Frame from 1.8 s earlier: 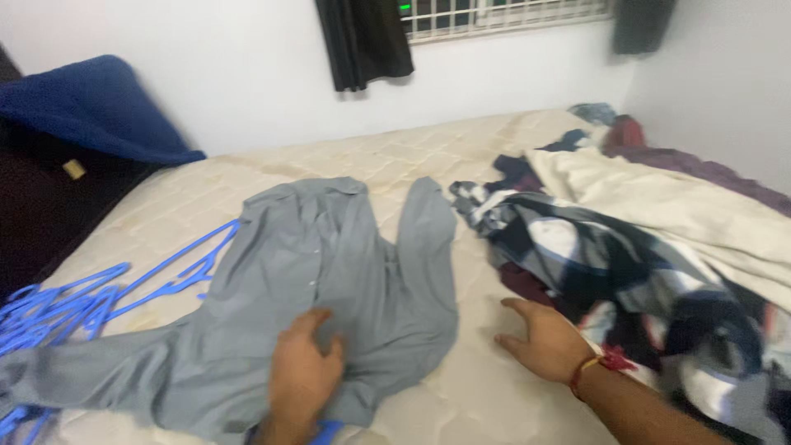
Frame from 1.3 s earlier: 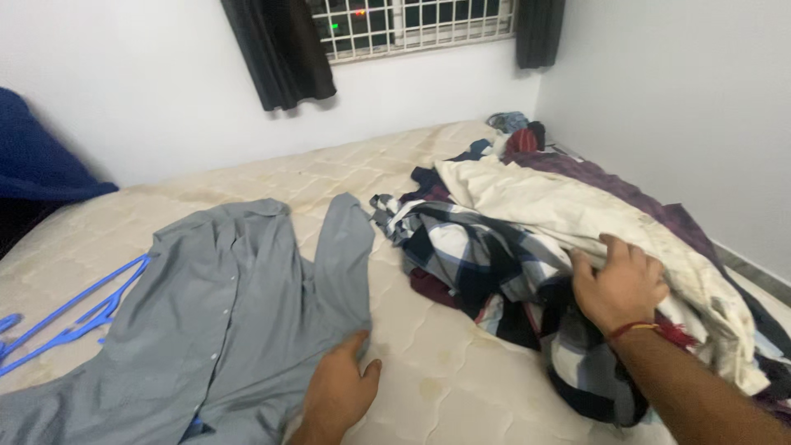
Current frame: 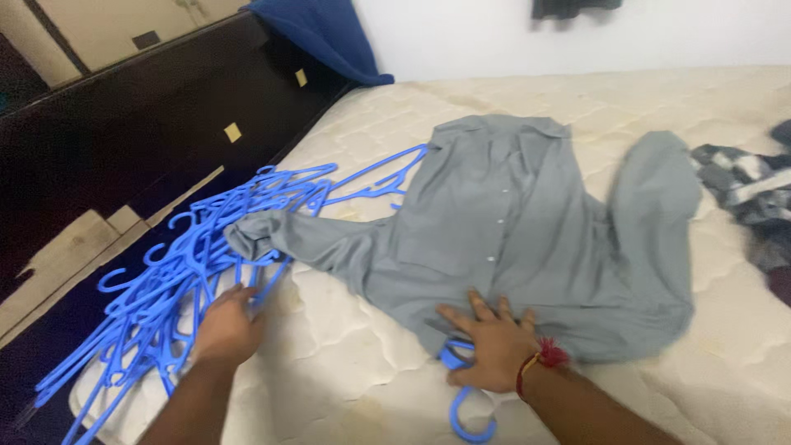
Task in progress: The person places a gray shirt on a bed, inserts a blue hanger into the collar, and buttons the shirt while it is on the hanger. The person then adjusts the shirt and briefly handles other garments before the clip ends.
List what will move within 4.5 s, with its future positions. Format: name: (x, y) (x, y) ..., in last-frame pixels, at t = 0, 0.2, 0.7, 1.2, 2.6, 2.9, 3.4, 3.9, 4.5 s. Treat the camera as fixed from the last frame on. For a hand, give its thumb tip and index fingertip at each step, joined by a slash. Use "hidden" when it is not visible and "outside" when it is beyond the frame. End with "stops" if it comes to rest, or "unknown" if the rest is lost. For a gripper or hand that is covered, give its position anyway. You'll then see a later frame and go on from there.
gray button-up shirt: (507, 241) (477, 249) (406, 258) (410, 263) (404, 270) (394, 282) (402, 283) (411, 282) (443, 271)
blue plastic hanger: (460, 377) (466, 342) (407, 352) (398, 370) (398, 393) (417, 398) stops
blue plastic hanger: (282, 253) (282, 253) (164, 288) (130, 245) (226, 189) (370, 240) (347, 263) (402, 243) (571, 343)
left hand: (257, 318)/(249, 287) (259, 337)/(243, 301) (153, 368)/(150, 366) (107, 300)/(110, 305) (241, 250)/(244, 249) (355, 307)/(355, 304) (332, 334)/(333, 338) (370, 325)/(366, 311) (460, 384)/(448, 342)
right hand: (457, 378)/(448, 312) (489, 345)/(460, 310) (451, 367)/(424, 335) (409, 403)/(403, 340) (405, 420)/(403, 352) (494, 334)/(492, 290) (528, 298)/(518, 294) (568, 353)/(576, 317) (590, 392)/(580, 383)

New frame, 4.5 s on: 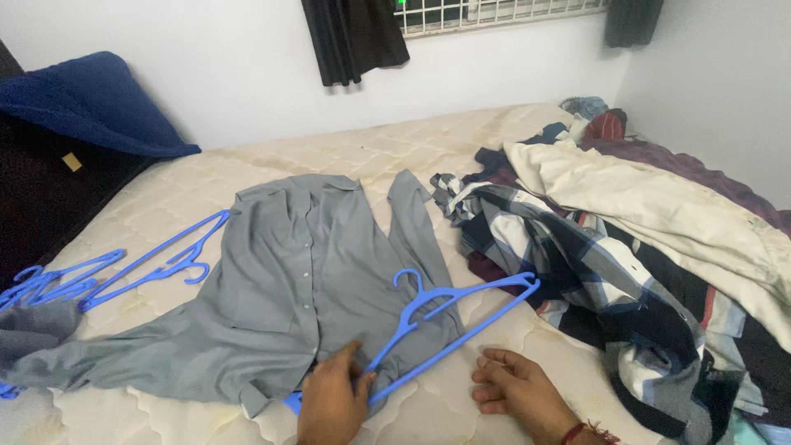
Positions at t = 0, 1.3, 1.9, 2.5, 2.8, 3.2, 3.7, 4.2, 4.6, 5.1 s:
blue plastic hanger: (439, 321) (239, 322) stops
cream patterned shirt: (655, 216) (667, 238) (527, 242) (441, 288) (389, 282) (365, 300) (365, 301) (372, 290) (341, 291) (355, 292)
navy and white plaid shirt: (575, 272) (575, 272) (575, 272) (575, 272) (621, 365) (640, 346) (676, 249) (672, 240) (643, 146) (666, 211)
left hand: (371, 380)/(358, 342) (493, 296)/(477, 262) (420, 289)/(438, 298) (327, 331)/(337, 334) (231, 320)/(248, 304) (263, 322)/(256, 317) (248, 316)/(218, 322) (342, 366)/(288, 319) (286, 334)/(266, 329) (313, 324)/(332, 305)
right hand: (484, 362)/(479, 356) (725, 291)/outside (440, 324)/(428, 291) (489, 356)/(529, 316) (516, 363)/(550, 295) (537, 326)/(522, 272) (709, 243)/(736, 194) (543, 282)/(542, 259) (572, 173)/(614, 160) (389, 370)/(385, 318)

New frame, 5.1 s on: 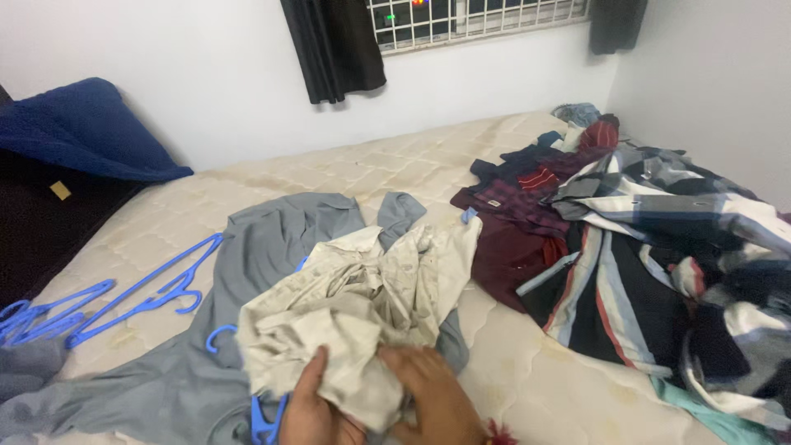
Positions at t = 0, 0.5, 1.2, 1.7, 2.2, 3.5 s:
cream patterned shirt: (358, 315) (372, 318) (387, 315) (385, 323) (444, 343) (473, 277)
left hand: (316, 353)/(335, 331) (272, 354)/(284, 342) (354, 360)/(364, 351) (385, 357)/(310, 335) (351, 341)/(355, 327) (307, 358)/(308, 365)
right hand: (397, 400)/(390, 344) (503, 314)/(490, 287) (373, 390)/(373, 338) (376, 263)/(354, 269) (542, 291)/(515, 297) (599, 201)/(597, 206)

